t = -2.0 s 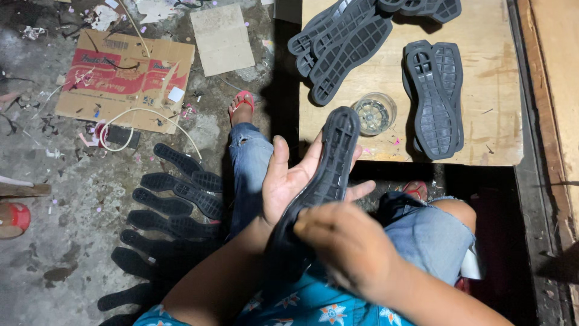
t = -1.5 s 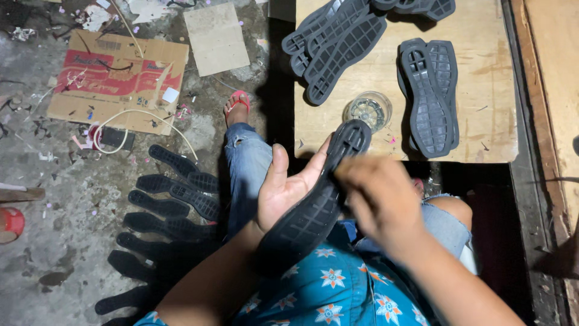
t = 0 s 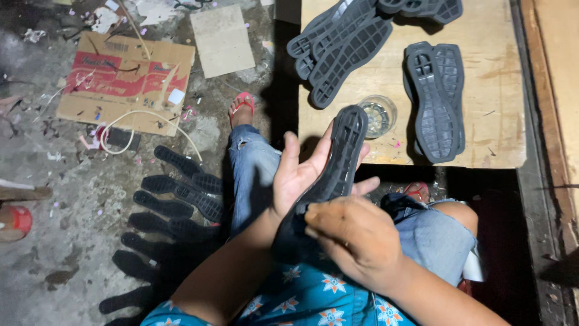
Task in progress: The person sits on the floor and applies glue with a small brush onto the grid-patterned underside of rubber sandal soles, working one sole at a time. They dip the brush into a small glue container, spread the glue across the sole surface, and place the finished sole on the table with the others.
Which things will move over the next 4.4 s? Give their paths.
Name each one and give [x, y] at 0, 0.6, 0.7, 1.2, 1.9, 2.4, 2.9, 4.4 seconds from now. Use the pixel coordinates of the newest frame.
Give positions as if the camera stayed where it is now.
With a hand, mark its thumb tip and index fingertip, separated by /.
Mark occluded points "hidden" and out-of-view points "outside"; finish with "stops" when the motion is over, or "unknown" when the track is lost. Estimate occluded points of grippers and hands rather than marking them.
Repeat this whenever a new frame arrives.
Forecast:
small glue brush: [303, 212] [367, 152] [350, 168] [373, 154] [368, 161] [322, 210] [320, 209] [386, 182]
black rubber sole: [326, 181] [308, 216] [310, 215] [311, 214] [305, 214] [310, 202] [331, 165] [311, 188]
left hand: [285, 133]/[348, 118] [279, 153]/[356, 157] [281, 162]/[354, 157] [282, 170]/[343, 157] [276, 161]/[339, 164] [295, 153]/[347, 161] [286, 129]/[353, 130] [269, 156]/[316, 150]
right hand: [315, 230]/[315, 215] [371, 174]/[378, 162] [357, 190]/[364, 178] [389, 165]/[394, 154] [383, 177]/[385, 163] [332, 221]/[331, 214] [331, 221]/[333, 223] [402, 184]/[399, 175]

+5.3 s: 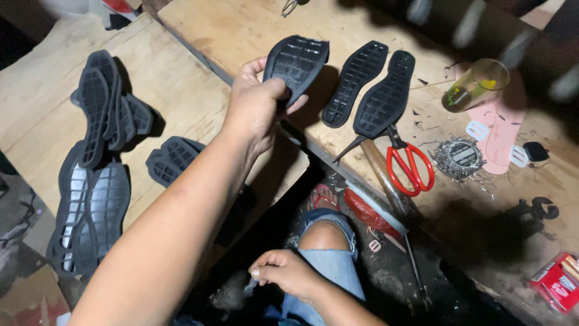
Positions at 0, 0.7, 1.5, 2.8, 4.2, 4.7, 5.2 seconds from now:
small glue brush: [252, 284] [254, 285] [264, 267] [265, 274] [267, 272] [238, 233] [194, 230]
black rubber sole: [294, 71] [327, 61] [328, 68] stops
black rubber sole: [176, 165] [176, 165] [176, 165] [187, 190] [156, 173] outside outside
left hand: [285, 85]/[278, 59] [306, 85]/[278, 61] [198, 245]/[182, 223] [233, 201]/[237, 192] [194, 180]/[203, 176] outside outside
right hand: [253, 271]/[249, 272] [254, 280]/[250, 280] [265, 254]/[260, 257] [258, 270]/[258, 261] [267, 267]/[267, 258] [247, 227]/[244, 219] [203, 229]/[188, 226]

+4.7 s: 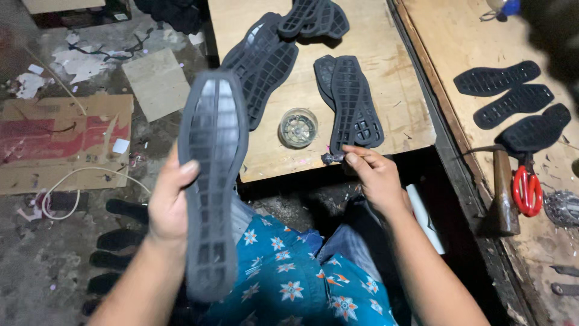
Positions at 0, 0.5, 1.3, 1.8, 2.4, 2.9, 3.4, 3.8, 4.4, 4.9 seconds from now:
small glue brush: [335, 158] [307, 133] [307, 124] [274, 174] [282, 169] [276, 211] [309, 187] [275, 221] [333, 186] [306, 131]
black rubber sole: [213, 181] [219, 257] [235, 240] [245, 239] [252, 234] [238, 234] [241, 253] [245, 221] [254, 223] [226, 229]
left hand: [190, 162]/[228, 128] [191, 228]/[235, 206] [214, 209]/[240, 177] [237, 236]/[260, 174] [245, 243]/[263, 176] [216, 234]/[248, 168] [218, 255]/[258, 203] [226, 223]/[248, 160] [228, 242]/[268, 210] [194, 223]/[239, 198]
right hand: [349, 157]/[344, 151] [313, 137]/[306, 126] [315, 127]/[314, 115] [288, 188]/[284, 173] [300, 182]/[298, 170] [293, 214]/[290, 201] [326, 191]/[323, 176] [290, 222]/[287, 212] [352, 191]/[348, 175] [308, 135]/[308, 127]

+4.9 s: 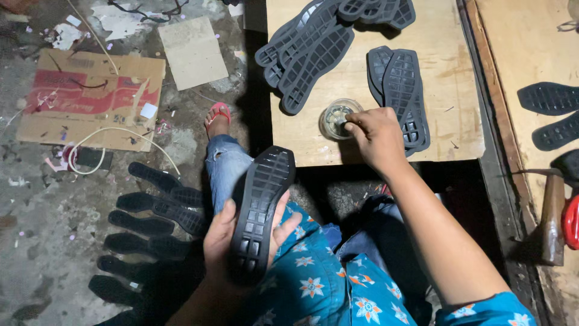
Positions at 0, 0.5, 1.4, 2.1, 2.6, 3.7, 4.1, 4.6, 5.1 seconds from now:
small glue brush: [346, 123] [352, 124] [342, 166] [307, 223] [314, 211] [314, 190] [331, 167] [340, 157] [338, 169]
black rubber sole: [261, 213] [266, 196] [286, 178] [298, 164] [305, 151] [319, 187] [308, 207] [304, 212] [302, 210]
left hand: [227, 201]/[272, 182] [243, 211]/[268, 165] [266, 194]/[284, 143] [283, 179]/[295, 124] [287, 160]/[301, 108] [261, 165]/[324, 148] [246, 158]/[326, 153] [249, 168]/[330, 162] [248, 180]/[322, 164]
right hand: [347, 128]/[349, 119] [355, 130]/[357, 119] [365, 167]/[359, 153] [326, 229]/[321, 215] [332, 224]/[330, 212] [330, 208]/[329, 203] [353, 193]/[355, 174] [355, 178]/[358, 165] [356, 174]/[360, 158]

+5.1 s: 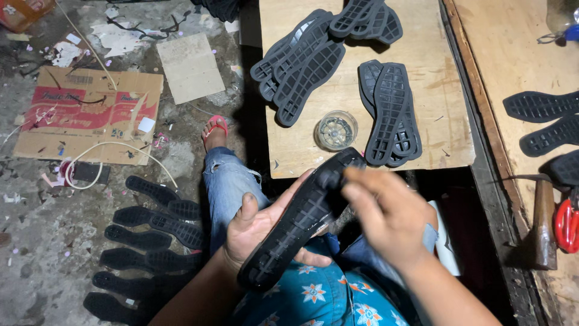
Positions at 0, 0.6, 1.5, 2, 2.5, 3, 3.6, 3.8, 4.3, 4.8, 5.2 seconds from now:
small glue brush: [333, 178] [364, 160] [289, 243] [311, 208] [288, 241] [306, 229] [304, 230] [347, 178] [373, 171] [394, 161] [371, 177]
black rubber sole: [299, 220] [292, 221] [302, 181] [296, 176] [294, 169] [279, 164] [294, 187] [297, 194] [299, 219] [311, 223] [332, 222]
left hand: [245, 191]/[318, 174] [228, 196]/[302, 179] [257, 150]/[303, 132] [252, 143]/[295, 121] [253, 141]/[289, 115] [232, 145]/[277, 120] [251, 178]/[305, 155] [245, 191]/[310, 168] [243, 219]/[310, 187] [256, 221]/[314, 189] [287, 221]/[334, 187]
right hand: [351, 183]/[354, 168] [386, 170]/[385, 157] [310, 252]/[308, 241] [321, 233]/[320, 224] [306, 256]/[303, 243] [323, 243]/[321, 231] [332, 232]/[329, 218] [369, 182]/[366, 170] [397, 169]/[392, 156] [413, 165]/[409, 152] [385, 190]/[384, 173]

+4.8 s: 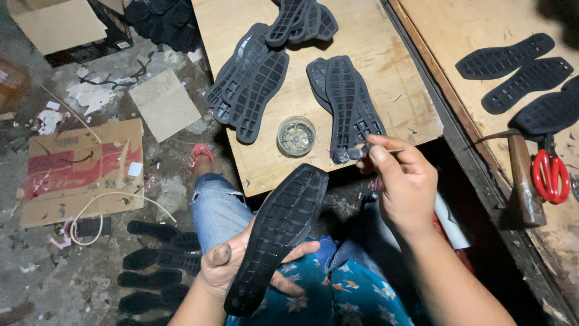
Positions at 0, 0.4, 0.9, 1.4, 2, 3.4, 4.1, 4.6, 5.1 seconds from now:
small glue brush: [355, 154] [331, 177] [394, 176] [377, 186] [372, 190] [384, 185] [384, 176] [377, 179] [365, 190]
black rubber sole: [276, 237] [295, 232] [297, 177] [436, 56] [441, 50] [484, 38] stops
black rubber sole: [342, 107] [342, 107] [342, 107] [342, 107] [342, 107] [342, 107] [338, 103] [284, 146] [285, 260]
left hand: [222, 249]/[285, 200] [247, 243]/[303, 193] [246, 158]/[283, 142] [397, 23]/[437, 32] [410, 75]/[385, 47] [317, 141]/[316, 125] [346, 161]/[335, 130] [262, 162]/[252, 147] [256, 213]/[299, 209]
right hand: [373, 154]/[367, 142] [347, 186]/[343, 170] [414, 173]/[404, 166] [392, 184]/[384, 178] [387, 188]/[380, 182] [399, 182]/[388, 175] [403, 169]/[391, 163] [390, 171]/[383, 162] [377, 189]/[372, 181]

